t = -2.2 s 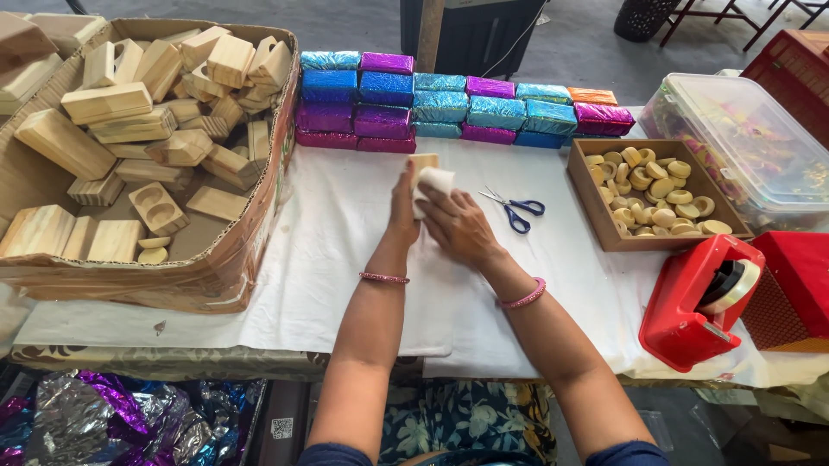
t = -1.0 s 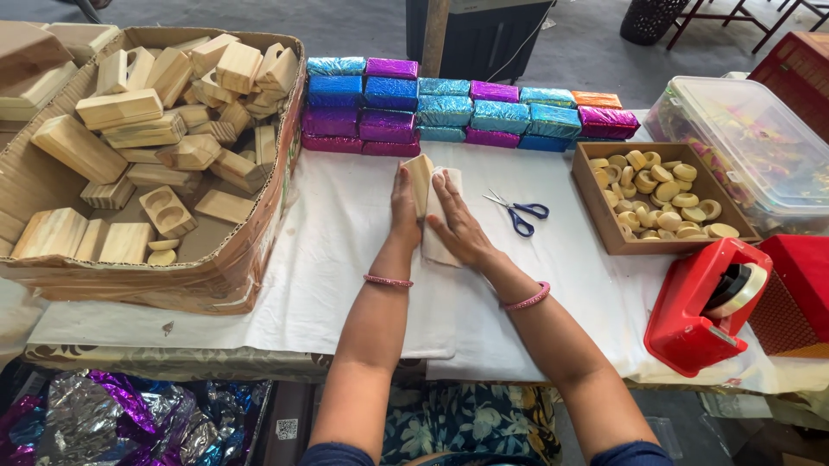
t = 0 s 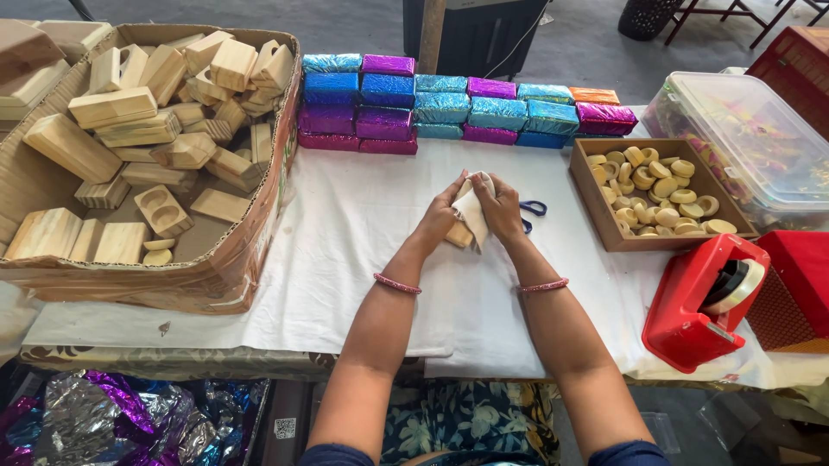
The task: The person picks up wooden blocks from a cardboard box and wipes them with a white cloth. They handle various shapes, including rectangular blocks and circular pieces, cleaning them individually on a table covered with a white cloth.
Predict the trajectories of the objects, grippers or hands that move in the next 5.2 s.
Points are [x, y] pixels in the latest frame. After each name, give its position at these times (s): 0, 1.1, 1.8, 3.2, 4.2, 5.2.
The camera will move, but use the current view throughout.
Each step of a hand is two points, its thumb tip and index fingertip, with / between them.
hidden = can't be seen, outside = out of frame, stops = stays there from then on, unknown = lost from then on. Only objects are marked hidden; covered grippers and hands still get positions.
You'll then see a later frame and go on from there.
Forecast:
rectangular wooden block: [461, 223] [465, 198] [463, 188] [462, 178] [437, 185] [440, 182]
white wiping cloth: [474, 207] [515, 174] [488, 187] [454, 213] [455, 205] [477, 177]
left hand: [466, 208]/[469, 171] [465, 192]/[471, 176] [456, 189]/[460, 167] [454, 181]/[450, 156] [439, 179]/[426, 168] [439, 178]/[430, 166]
right hand: [475, 177]/[471, 184] [495, 173]/[513, 152] [475, 176]/[489, 161] [467, 179]/[470, 171] [453, 185]/[455, 184] [452, 188]/[471, 158]

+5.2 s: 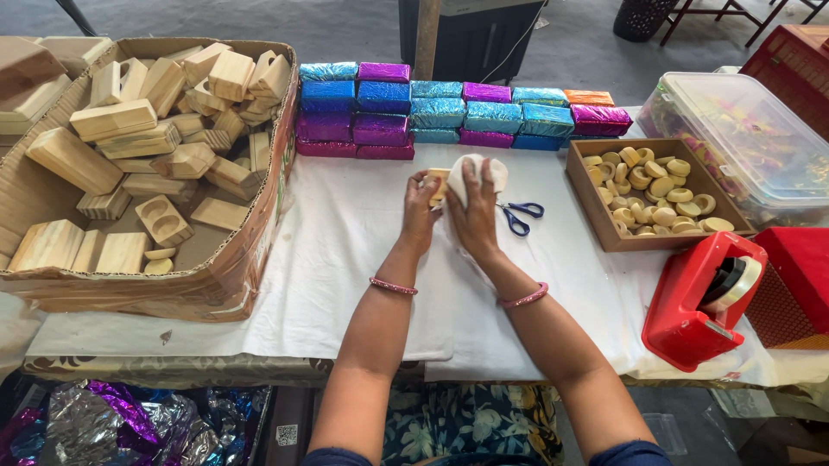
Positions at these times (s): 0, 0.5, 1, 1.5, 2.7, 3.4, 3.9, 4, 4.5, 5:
rectangular wooden block: [438, 185] [432, 201] [458, 193] [451, 206] [426, 167] [446, 185] [423, 181] [423, 180] [445, 200] [444, 201]
white wiping cloth: [474, 180] [469, 170] [506, 166] [481, 170] [421, 193] [470, 172] [441, 200] [442, 201] [462, 176] [459, 184]
left hand: [436, 181]/[427, 170] [424, 182]/[442, 176] [448, 195]/[455, 177] [447, 183]/[455, 165] [383, 174]/[419, 166] [448, 195]/[448, 171] [414, 173]/[411, 156] [413, 174]/[413, 156] [441, 183]/[453, 176] [433, 182]/[451, 175]
right hand: [450, 191]/[467, 161] [440, 203]/[447, 167] [472, 179]/[497, 148] [459, 186]/[480, 151] [423, 217]/[411, 195] [468, 182]/[477, 155] [443, 194]/[445, 175] [443, 195]/[447, 174] [464, 180]/[473, 162] [452, 190]/[461, 164]

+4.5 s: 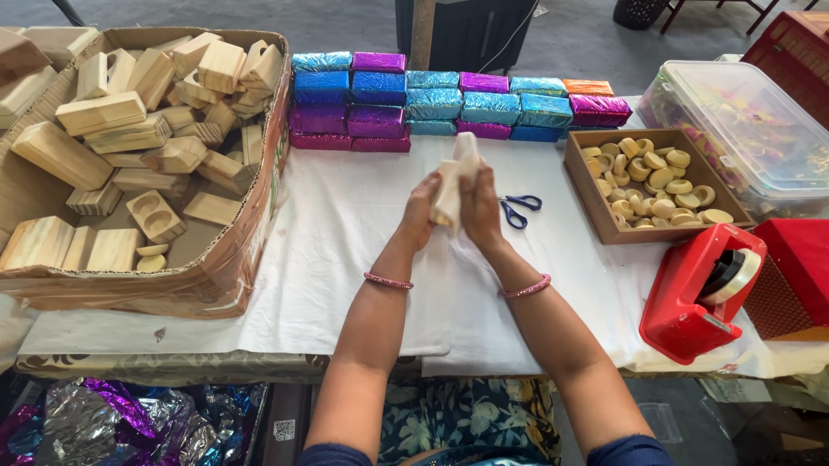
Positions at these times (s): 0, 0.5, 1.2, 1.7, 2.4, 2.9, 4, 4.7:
rectangular wooden block: [444, 194] [443, 196] [442, 198] [426, 184] [404, 164] hidden [430, 181] [441, 186]
white wiping cloth: [461, 171] [458, 179] [461, 180] [438, 186] [419, 184] [458, 164] [457, 187] [474, 160]
left hand: [440, 178]/[452, 170] [432, 177]/[450, 170] [444, 180]/[453, 169] [417, 169]/[429, 159] [396, 166]/[414, 152] [429, 171]/[437, 152] [420, 167]/[422, 155] [422, 168]/[434, 158]
right hand: [464, 175]/[472, 156] [451, 185]/[460, 159] [459, 179]/[471, 152] [431, 200]/[435, 167] [420, 223]/[406, 200] [436, 199]/[441, 166] [444, 189]/[452, 189] [451, 183]/[472, 149]

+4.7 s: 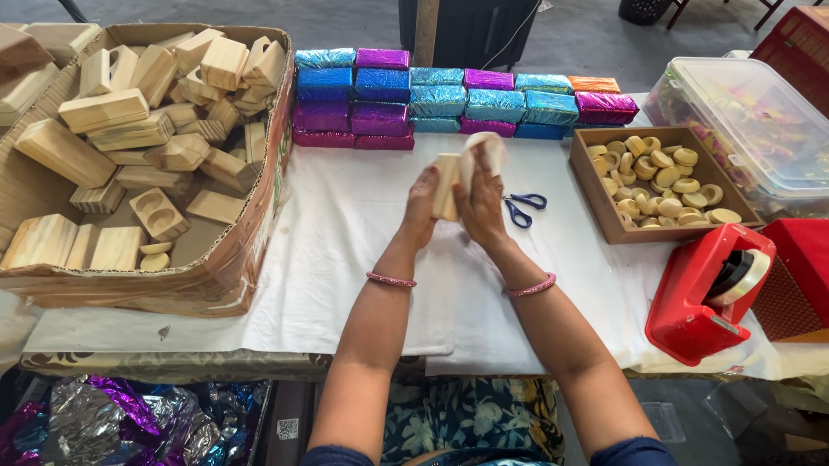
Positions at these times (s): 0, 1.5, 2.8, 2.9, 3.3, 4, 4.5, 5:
rectangular wooden block: [447, 185] hidden hidden [436, 171] [447, 194] [454, 184] [418, 170] [442, 173]
white wiping cloth: [481, 159] [461, 164] [444, 173] [425, 173] [485, 160] [475, 166] [441, 214] [472, 187]
left hand: [428, 167]/[440, 158] [438, 178]/[453, 172] [409, 170]/[429, 165] [397, 170]/[427, 164] [439, 173]/[451, 169] [469, 193]/[456, 160] [418, 164]/[413, 157] [439, 170]/[417, 165]
right hand: [458, 183]/[479, 149] [432, 207]/[441, 166] [430, 213]/[425, 185] [431, 228]/[419, 201] [464, 180]/[474, 150] [466, 183]/[467, 158] [434, 197]/[433, 182] [477, 169]/[478, 161]

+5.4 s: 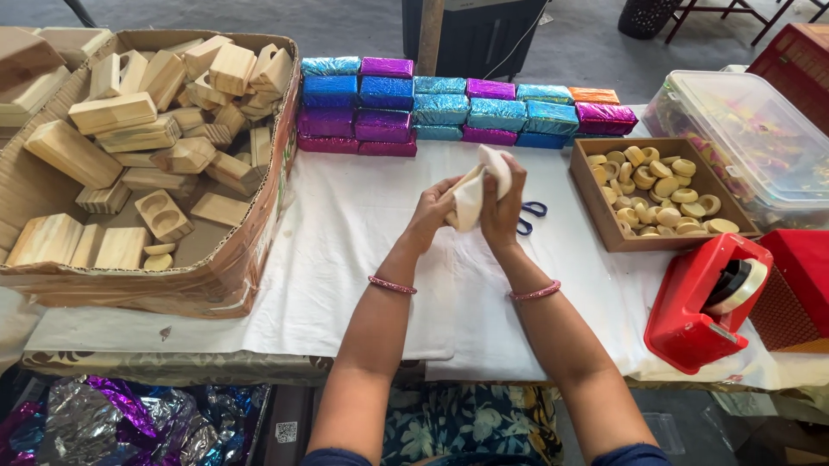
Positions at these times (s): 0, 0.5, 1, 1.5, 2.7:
rectangular wooden block: [460, 192] [462, 169] [449, 170] [443, 159] [450, 178]
white wiping cloth: [481, 185] [487, 178] [465, 177] [461, 172] [491, 161]
left hand: [467, 196]/[469, 176] [447, 180]/[459, 167] [434, 177]/[450, 163] [427, 178]/[440, 162] [450, 181]/[455, 168]
right hand: [491, 174]/[504, 155] [477, 180]/[499, 148] [458, 188]/[477, 152] [437, 212]/[442, 172] [472, 181]/[474, 156]

